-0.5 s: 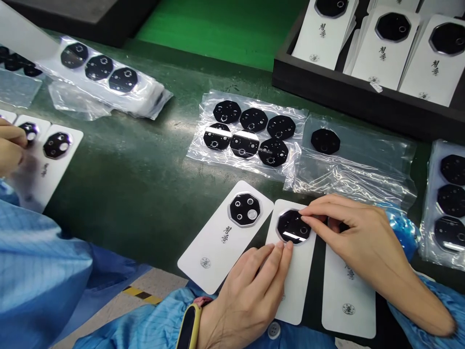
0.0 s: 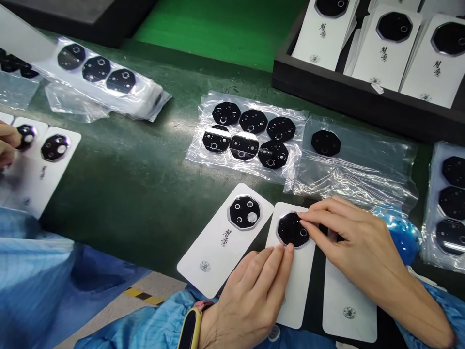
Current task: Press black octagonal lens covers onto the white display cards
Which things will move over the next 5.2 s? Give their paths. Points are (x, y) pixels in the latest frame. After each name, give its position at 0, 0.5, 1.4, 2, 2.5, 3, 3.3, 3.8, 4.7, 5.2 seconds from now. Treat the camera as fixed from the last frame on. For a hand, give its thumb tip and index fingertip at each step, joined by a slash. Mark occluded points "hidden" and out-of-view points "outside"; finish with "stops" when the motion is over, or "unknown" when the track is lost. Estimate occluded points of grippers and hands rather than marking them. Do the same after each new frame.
black octagonal lens cover: (294, 229) (293, 228) (295, 231) (302, 238) (315, 260) hidden outside outside hidden outside
white display card: (287, 265) (287, 265) (287, 265) (287, 265) (293, 278) (303, 336) (304, 337) (312, 341) outside outside
left hand: (272, 275)/(291, 251) (272, 273)/(289, 247) (265, 277)/(290, 249) (278, 285)/(298, 258) (284, 291)/(296, 265) outside/(340, 338) outside/(344, 347) outside unknown
right hand: (311, 210)/(297, 224) (312, 215)/(300, 229) (337, 251)/(305, 230) (352, 236)/(323, 210) (337, 235)/(331, 242) (374, 341)/outside outside outside unknown

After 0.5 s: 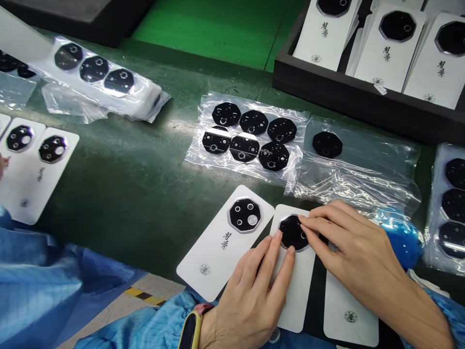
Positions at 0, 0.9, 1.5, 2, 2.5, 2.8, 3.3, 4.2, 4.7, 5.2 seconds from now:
black octagonal lens cover: (294, 232) (296, 234) (303, 241) (316, 265) hidden outside outside hidden outside outside
white display card: (288, 268) (288, 268) (288, 268) (294, 282) (305, 344) (305, 344) (314, 348) outside outside outside
left hand: (273, 276)/(289, 250) (266, 281)/(291, 252) (279, 289)/(299, 262) (285, 296)/(297, 271) outside outside outside unknown
right hand: (313, 219)/(301, 232) (339, 255)/(306, 233) (355, 240)/(324, 213) (339, 240)/(333, 247) outside outside outside unknown

